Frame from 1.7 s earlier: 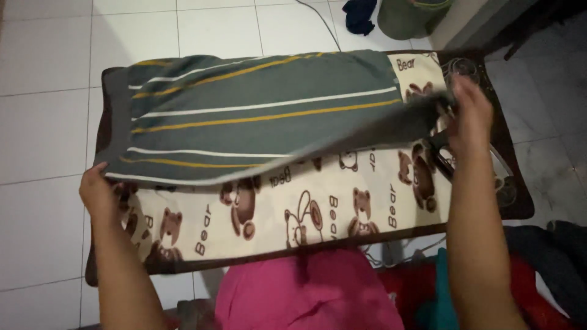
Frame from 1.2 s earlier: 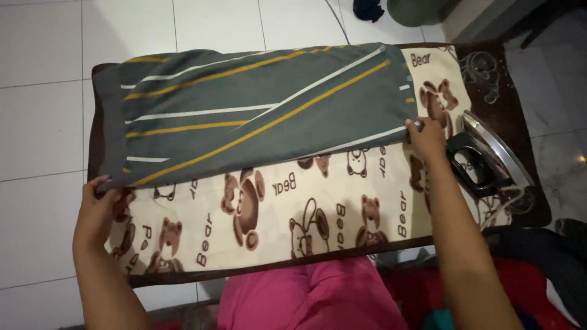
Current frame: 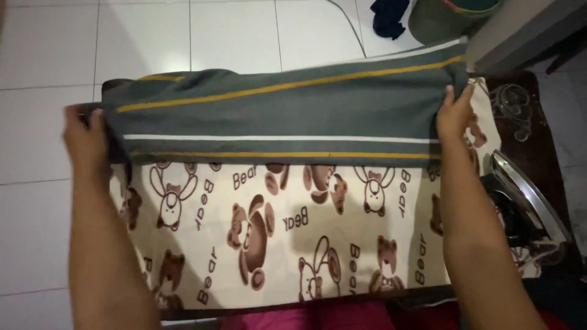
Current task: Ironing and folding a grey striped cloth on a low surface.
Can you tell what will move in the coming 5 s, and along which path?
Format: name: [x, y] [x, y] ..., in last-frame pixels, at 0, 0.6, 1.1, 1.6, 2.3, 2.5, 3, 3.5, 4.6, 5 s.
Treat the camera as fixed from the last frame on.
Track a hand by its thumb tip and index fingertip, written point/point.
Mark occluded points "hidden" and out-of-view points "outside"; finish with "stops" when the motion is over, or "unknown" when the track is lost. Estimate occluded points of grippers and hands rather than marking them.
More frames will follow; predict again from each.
grey striped cloth: [280, 115] [277, 120] [285, 74] [296, 144] [321, 191] [319, 194] [320, 197] [318, 198] [318, 199] [320, 190]
left hand: [101, 113]/[89, 113] [117, 152]/[123, 159] [40, 24]/[26, 21] [30, 169]/[33, 156] [142, 229]/[123, 230] [139, 233]/[138, 234] [134, 234]/[139, 239] [140, 218]/[131, 219] [129, 238]/[126, 242] [151, 203]/[135, 206]
right hand: [452, 84]/[473, 78] [431, 158]/[448, 152] [523, 45]/[543, 31] unknown

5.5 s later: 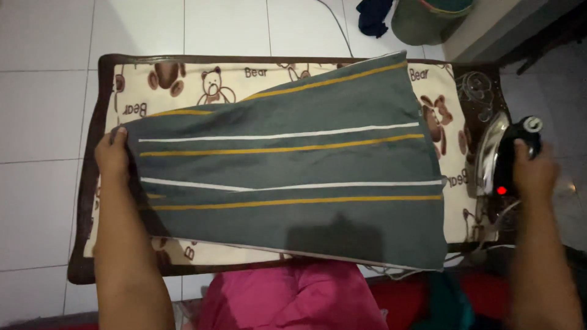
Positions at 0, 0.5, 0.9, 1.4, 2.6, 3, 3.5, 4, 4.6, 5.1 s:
grey striped cloth: [293, 167] [286, 159] [282, 157] [283, 159] [285, 152] [287, 155] [293, 155] [293, 152] [286, 152] [286, 152]
black and silver electric iron: [506, 156] [389, 152] [364, 132] [389, 116] [364, 124] [313, 110] [351, 81] [268, 135] [281, 109] [226, 124]
left hand: [124, 127]/[123, 128] [116, 121]/[121, 121] [116, 125]/[123, 125] [118, 127]/[127, 129] [124, 124]/[133, 126] [123, 126]/[132, 127] [128, 125]/[137, 124] [131, 120]/[141, 121] [128, 119]/[138, 120] [130, 117]/[134, 121]
right hand: [515, 140]/[537, 144] [388, 145]/[399, 132] [356, 129]/[376, 118] [381, 109]/[400, 96] [359, 122]/[371, 107] [307, 107]/[325, 95] [339, 64]/[353, 58] [263, 139]/[272, 126] [271, 110]/[284, 98] [217, 129]/[231, 113]

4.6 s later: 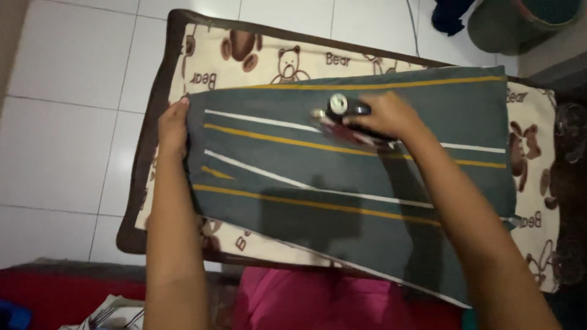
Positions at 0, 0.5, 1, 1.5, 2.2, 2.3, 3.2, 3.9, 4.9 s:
black and silver electric iron: [353, 122] [292, 129] [298, 132] [250, 132] [287, 122] [288, 137] [231, 100] [425, 124] [392, 100]
left hand: [186, 100]/[194, 101] [190, 100]/[191, 103] [190, 175]/[167, 169] [205, 185]/[189, 183] [206, 201]/[194, 190] [207, 202]/[193, 192] [203, 205]/[194, 202] [193, 135]/[176, 132] [185, 104]/[185, 105]
right hand: [345, 122]/[359, 109] [284, 133]/[301, 117] [287, 136]/[301, 119] [243, 139]/[263, 120] [272, 109]/[293, 97] [272, 133]/[292, 116] [218, 90]/[245, 77] [419, 110]/[442, 109] [388, 91]/[403, 90]

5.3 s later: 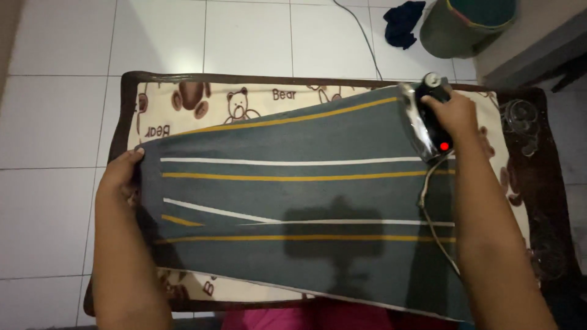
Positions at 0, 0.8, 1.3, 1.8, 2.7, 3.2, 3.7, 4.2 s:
black and silver electric iron: [428, 119] [371, 122] [398, 141] [195, 178] [441, 195] [214, 200] [325, 181] [457, 195]
left hand: [142, 149]/[147, 151] [133, 148]/[139, 149] [143, 141]/[149, 142] [107, 201]/[107, 188] [183, 200]/[165, 177] [140, 226]/[125, 208] [142, 226]/[126, 210] [226, 192]/[201, 172]
right hand: [420, 99]/[441, 93] [366, 110]/[379, 113] [390, 131]/[405, 123] [187, 181]/[207, 162] [433, 185]/[446, 171] [208, 208]/[221, 182] [316, 183]/[331, 164] [452, 182]/[469, 170]

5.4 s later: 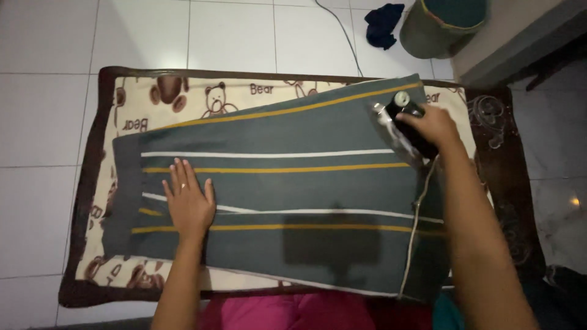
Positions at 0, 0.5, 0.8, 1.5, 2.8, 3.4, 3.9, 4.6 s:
black and silver electric iron: [405, 128] [282, 157] [259, 109] [209, 172] [465, 167] [507, 172] [493, 168] [499, 182]
left hand: [208, 179]/[184, 161] [199, 179]/[177, 160] [201, 179]/[178, 160] [141, 186]/[126, 164] [126, 193]/[110, 172] [120, 191]/[105, 173] [119, 190]/[105, 175] [153, 137]/[152, 127]
right hand: [396, 117]/[411, 111] [284, 159]/[300, 145] [253, 103]/[273, 91] [218, 169]/[235, 153] [463, 142]/[490, 147] [488, 160]/[517, 168] [449, 170]/[464, 162] [377, 91]/[368, 75]

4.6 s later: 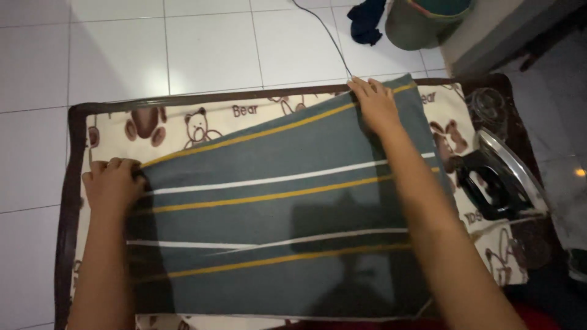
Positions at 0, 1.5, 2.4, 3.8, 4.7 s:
grey striped cloth: [280, 211] [298, 265] [292, 259] [275, 243] [275, 243]
black and silver electric iron: [497, 179] [497, 179] [497, 179] [490, 152] [446, 190]
left hand: [138, 176]/[136, 165] [122, 237]/[106, 218] [112, 232]/[101, 215] [305, 223]/[292, 197] [328, 234]/[314, 206]
right hand: [365, 98]/[353, 83] [463, 301]/[464, 297] [446, 316]/[446, 306] [452, 157]/[463, 150] [451, 169]/[459, 169]

